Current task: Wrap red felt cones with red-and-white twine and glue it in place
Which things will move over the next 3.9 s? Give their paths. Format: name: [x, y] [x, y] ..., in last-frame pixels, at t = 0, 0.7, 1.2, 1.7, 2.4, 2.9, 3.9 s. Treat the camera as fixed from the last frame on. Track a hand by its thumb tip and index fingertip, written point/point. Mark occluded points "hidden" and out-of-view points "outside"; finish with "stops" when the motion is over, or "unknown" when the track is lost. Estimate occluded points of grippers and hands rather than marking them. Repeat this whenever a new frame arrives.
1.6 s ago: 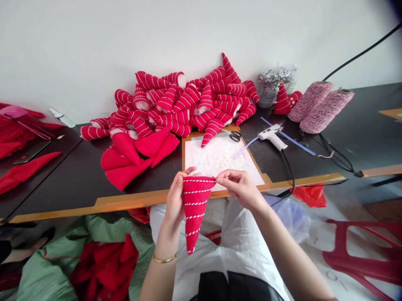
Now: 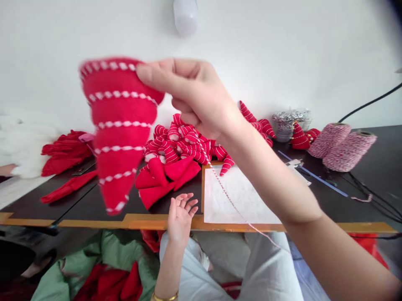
twine-wrapped red felt cone: [119, 125] [220, 179] [222, 183] [222, 183] [219, 180] [222, 184] [224, 184]
left hand: [174, 196]/[185, 197] [218, 159]/[220, 159] [220, 164]/[222, 166] [217, 163]/[221, 166] [214, 160]/[218, 163] [219, 164]/[220, 162] [223, 169]/[222, 170]
right hand: [149, 72]/[140, 85] [224, 165]/[226, 169] [223, 166]/[223, 168] [225, 164]/[224, 165] [227, 163]/[225, 167] [225, 165]/[222, 167] [224, 166]/[222, 167]

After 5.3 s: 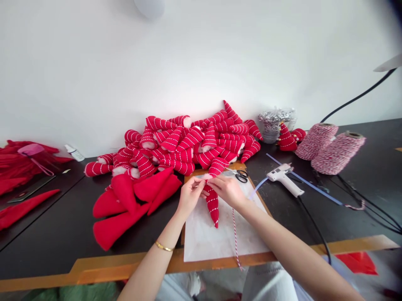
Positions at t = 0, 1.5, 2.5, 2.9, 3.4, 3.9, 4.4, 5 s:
twine-wrapped red felt cone: [212, 201] [209, 196] [201, 192] [200, 192] [201, 193] stops
black-handled scissors: [239, 176] [239, 174] [212, 189] stops
red-and-white twine strand: [236, 237] [234, 228] [227, 235] [225, 232] [225, 233] [225, 235] stops
left hand: [207, 181]/[204, 184] [205, 181]/[201, 182] [195, 176]/[192, 179] [196, 177]/[193, 179] [198, 177]/[195, 180] stops
right hand: [210, 183]/[208, 184] [243, 172]/[240, 172] [209, 187]/[215, 198] [207, 185]/[216, 197] [207, 188]/[216, 197] stops

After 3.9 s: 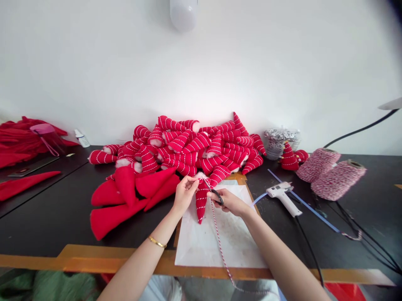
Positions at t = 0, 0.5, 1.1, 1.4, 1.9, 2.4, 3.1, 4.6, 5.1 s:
black-handled scissors: [214, 195] [215, 194] [215, 193] [228, 192] [237, 181] stops
white hot glue gun: [281, 193] [281, 193] [281, 193] [281, 193] [281, 189] [272, 178] [228, 189] stops
right hand: [206, 195]/[216, 203] [208, 191]/[215, 201] [207, 192]/[216, 200] [221, 192]/[228, 199] [267, 190]/[268, 186] [261, 184]/[258, 182] [219, 195]/[222, 205] [218, 196]/[224, 208] [217, 197]/[221, 210]

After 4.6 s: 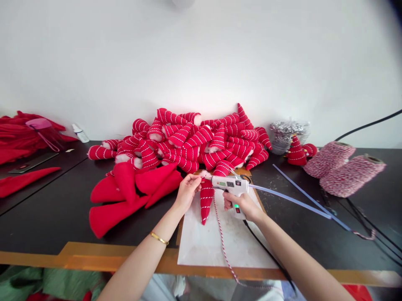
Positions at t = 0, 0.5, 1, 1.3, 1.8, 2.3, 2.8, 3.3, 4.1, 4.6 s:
twine-wrapped red felt cone: [207, 196] [206, 197] [206, 197] [206, 198] [206, 193] [214, 201] stops
white hot glue gun: [233, 188] [231, 189] [230, 190] [231, 189] [240, 184] [239, 186] [234, 188] stops
right hand: [222, 193]/[228, 205] [221, 194]/[225, 207] [219, 195]/[225, 206] [221, 195]/[227, 204] [229, 188]/[232, 196] [227, 189]/[227, 197] [222, 193]/[229, 206] stops

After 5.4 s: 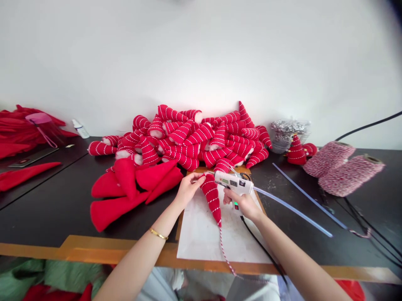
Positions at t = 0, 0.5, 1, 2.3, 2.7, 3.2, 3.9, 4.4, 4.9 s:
twine-wrapped red felt cone: [212, 196] [213, 199] [212, 198] [200, 186] [197, 192] [205, 197] [202, 198] stops
white hot glue gun: [236, 186] [231, 189] [230, 189] [251, 177] [242, 181] [241, 182] [234, 192] stops
left hand: [206, 178]/[204, 179] [207, 178]/[202, 183] [205, 178]/[201, 182] [209, 177]/[207, 175] [197, 173]/[193, 169] [207, 177]/[203, 173] [201, 175]/[198, 173] [201, 175]/[199, 177] [201, 174]/[200, 178]
right hand: [224, 189]/[228, 202] [220, 193]/[220, 191] [219, 194]/[219, 194] [238, 177]/[237, 186] [230, 184]/[231, 195] [230, 186]/[230, 198] [221, 197]/[222, 206] stops

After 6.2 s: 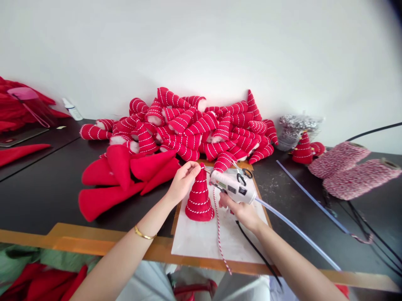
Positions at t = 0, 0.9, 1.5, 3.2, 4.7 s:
twine-wrapped red felt cone: [200, 198] [200, 199] [205, 206] [210, 118] hidden
white hot glue gun: [234, 187] [235, 188] [247, 179] [249, 177] [289, 195]
left hand: [201, 167]/[200, 171] [204, 170]/[198, 173] [219, 186]/[205, 182] [202, 105]/[198, 104] outside/[133, 291]
right hand: [220, 194]/[225, 203] [221, 194]/[225, 203] [227, 182]/[228, 183] [246, 171]/[238, 179] [283, 185]/[283, 190]

